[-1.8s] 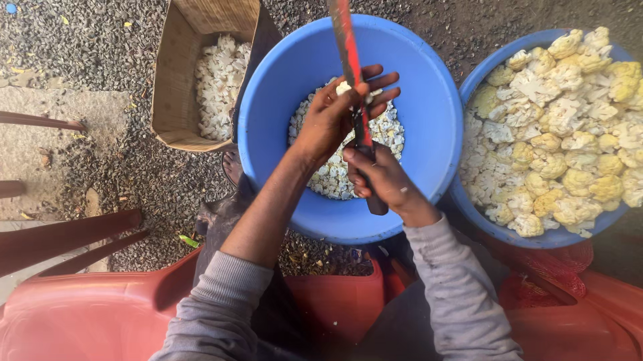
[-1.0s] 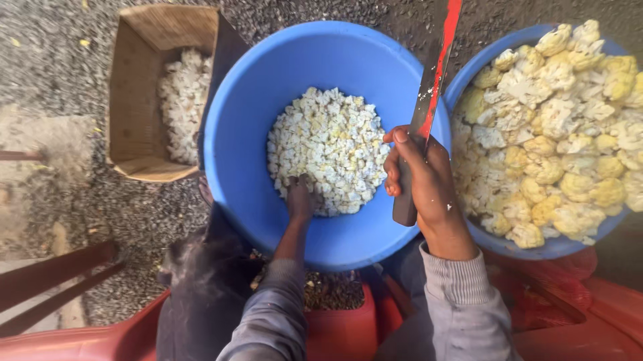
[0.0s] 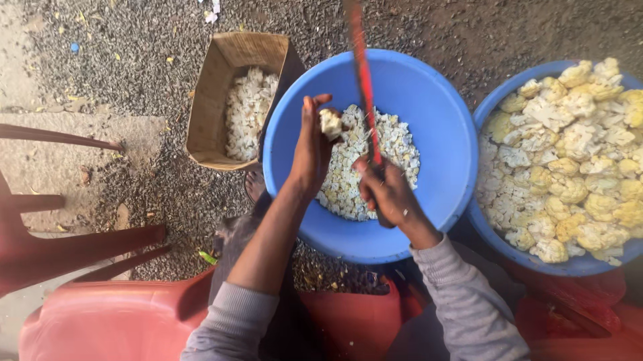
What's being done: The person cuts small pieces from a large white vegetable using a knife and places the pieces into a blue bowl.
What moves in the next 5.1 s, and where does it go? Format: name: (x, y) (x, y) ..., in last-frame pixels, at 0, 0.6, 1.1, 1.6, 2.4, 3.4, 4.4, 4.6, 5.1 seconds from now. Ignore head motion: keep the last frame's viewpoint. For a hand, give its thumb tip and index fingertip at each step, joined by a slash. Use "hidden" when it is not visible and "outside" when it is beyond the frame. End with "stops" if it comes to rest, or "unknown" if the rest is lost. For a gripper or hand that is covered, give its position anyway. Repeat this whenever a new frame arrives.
long knife with red and black blade: (367, 100) (325, 109) (406, 99) (336, 107) (388, 105) (381, 105) (423, 150) (526, 166) (607, 196)
cauliflower piece: (331, 123) (331, 127) (250, 119) (335, 129) (365, 137) hidden hidden hidden hidden
left hand: (303, 106)/(330, 105) (344, 128)/(345, 127) (224, 111)/(254, 100) (317, 110)/(337, 114) (357, 128)/(374, 113) (337, 117)/(327, 104) (351, 286)/(350, 276) (457, 296)/(455, 287) (574, 266)/(572, 265)
right hand: (361, 166)/(356, 171) (336, 188)/(344, 192) (382, 156)/(376, 163) (344, 178)/(349, 185) (366, 158)/(362, 168) (364, 155)/(361, 163) (392, 207)/(390, 204) (470, 227)/(469, 208) (543, 238)/(565, 238)

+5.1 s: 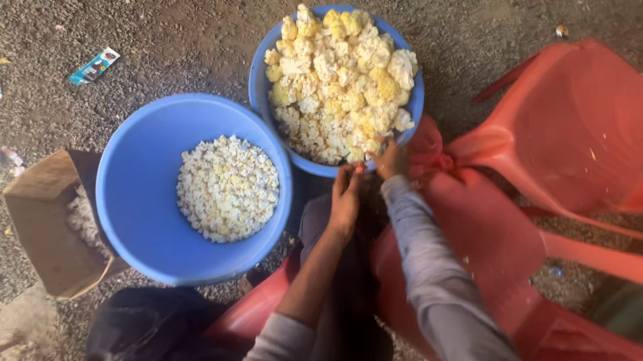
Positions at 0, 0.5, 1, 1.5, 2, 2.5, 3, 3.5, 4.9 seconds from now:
long knife with red and black blade: (296, 119) (366, 97) (150, 275) (167, 304) (166, 272) (149, 266) (110, 260) outside (175, 225)
cauliflower piece: hidden (313, 168) (153, 286) (137, 293) (161, 284) (155, 293) (155, 266) (135, 269) (162, 282)
left hand: (358, 169)/(364, 167) (295, 177)/(299, 162) (117, 291)/(147, 270) (102, 295)/(133, 277) (127, 283)/(160, 268) (120, 297)/(150, 271) (114, 288)/(152, 248) (140, 265)/(130, 258) (151, 279)/(163, 257)
right hand: (369, 152)/(382, 140) (323, 177)/(331, 162) (197, 323)/(207, 313) (181, 323)/(193, 309) (207, 306)/(212, 298) (204, 309)/(204, 299) (132, 312)/(141, 290) (63, 311)/(83, 293) (187, 281)/(193, 264)

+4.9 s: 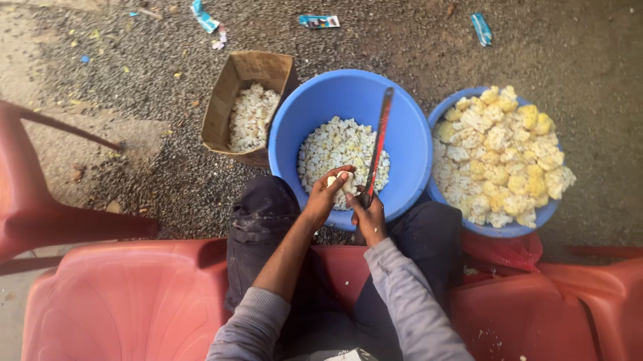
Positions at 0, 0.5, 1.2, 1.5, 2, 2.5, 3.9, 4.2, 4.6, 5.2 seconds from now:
long knife with red and black blade: (376, 158) (371, 157) (365, 171) (353, 164) (337, 174) (359, 158) (338, 174) (350, 171) (375, 179) (354, 165)
cauliflower piece: (342, 183) (339, 184) (340, 183) (339, 178) (334, 186) (343, 185) (329, 179) (337, 181) stops
left hand: (345, 176)/(352, 170) (342, 179)/(341, 175) (341, 175)/(345, 172) (335, 172)/(342, 168) (346, 179)/(345, 176) (351, 185)/(345, 181) (343, 176)/(332, 171) (349, 183)/(343, 176) (344, 176)/(336, 170) (328, 169)/(340, 168)
right hand: (350, 196)/(352, 190) (357, 195)/(359, 195) (352, 196)/(351, 207) (347, 203)/(350, 208) (339, 207)/(347, 212) (346, 197)/(348, 200) (334, 208)/(335, 213) (344, 202)/(338, 207) (360, 192)/(347, 197) (349, 202)/(348, 204)

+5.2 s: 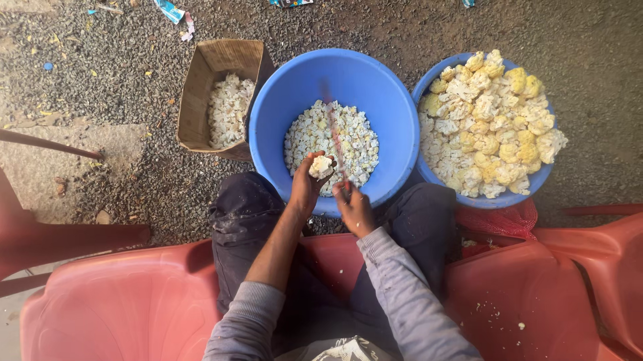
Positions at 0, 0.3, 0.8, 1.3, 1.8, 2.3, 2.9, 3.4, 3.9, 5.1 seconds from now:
long knife with red and black blade: (337, 148) (315, 159) (313, 163) (333, 135) (323, 106) (355, 128) (353, 117) (301, 147) (302, 151) (341, 124)
cauliflower piece: (320, 166) (320, 172) (320, 167) (318, 163) (322, 157) (328, 161) (294, 153) (312, 155) (306, 155) hidden
left hand: (310, 156)/(324, 154) (315, 154)/(324, 161) (296, 150)/(323, 150) (303, 157)/(313, 149) (323, 160)/(320, 146) (333, 162)/(325, 150) (301, 153)/(293, 139) (298, 148)/(311, 144) (310, 147)/(314, 144) (325, 215)/(324, 210)
right hand: (335, 188)/(336, 190) (322, 201)/(329, 205) (317, 208)/(320, 213) (319, 185)/(322, 185) (326, 170)/(332, 148) (335, 170)/(337, 157) (333, 170)/(338, 165) (317, 189)/(325, 190) (314, 183)/(322, 181) (332, 166)/(334, 169)

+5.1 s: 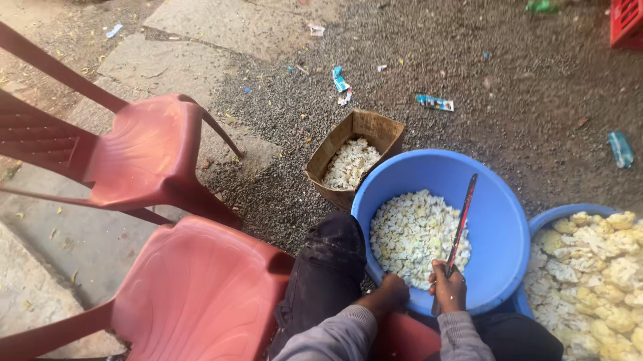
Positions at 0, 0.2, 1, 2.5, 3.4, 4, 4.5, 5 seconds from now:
long knife with red and black blade: (460, 229) (465, 222) hidden (571, 254) (438, 238) (409, 231) (412, 227) (411, 235)
cauliflower piece: hidden hidden hidden hidden (404, 230) (404, 233) (414, 235) (421, 238)
left hand: (399, 302)/(399, 297) (397, 298)/(400, 295) (588, 346)/(583, 338) (558, 281)/(547, 260) (397, 219)/(407, 220) (389, 212)/(408, 228) (426, 230)/(422, 228) (417, 222)/(428, 227)
right hand: (434, 260)/(433, 264) (439, 261)/(438, 264) (545, 350)/outside (546, 299)/(569, 292) (427, 280)/(421, 279) (403, 274)/(407, 273) (400, 275)/(399, 272) (398, 274)/(401, 282)

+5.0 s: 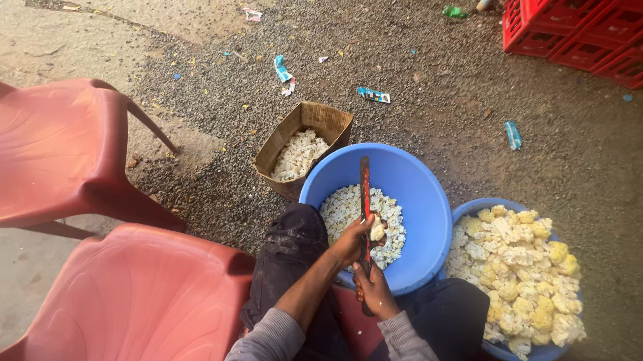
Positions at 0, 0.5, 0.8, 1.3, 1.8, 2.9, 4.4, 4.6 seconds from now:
long knife with red and black blade: (366, 226) (394, 215) (392, 197) (397, 171) (419, 222) (382, 226) (427, 235) (424, 231)
cauliflower piece: (376, 229) (379, 228) (375, 215) (370, 225) (389, 255) (369, 233) (373, 236) (369, 226)
left hand: (372, 214)/(381, 217) (384, 224)/(384, 222) (361, 209)/(374, 208) (370, 220)/(372, 214) (390, 256)/(387, 247) (374, 223)/(378, 220) (379, 240)/(380, 233) (378, 227)/(375, 215)
right hand: (355, 265)/(358, 272) (377, 243)/(375, 242) (378, 223)/(373, 228) (390, 220)/(396, 211) (390, 267)/(404, 266) (368, 262)/(367, 268) (390, 251)/(395, 250) (392, 245)/(393, 243)

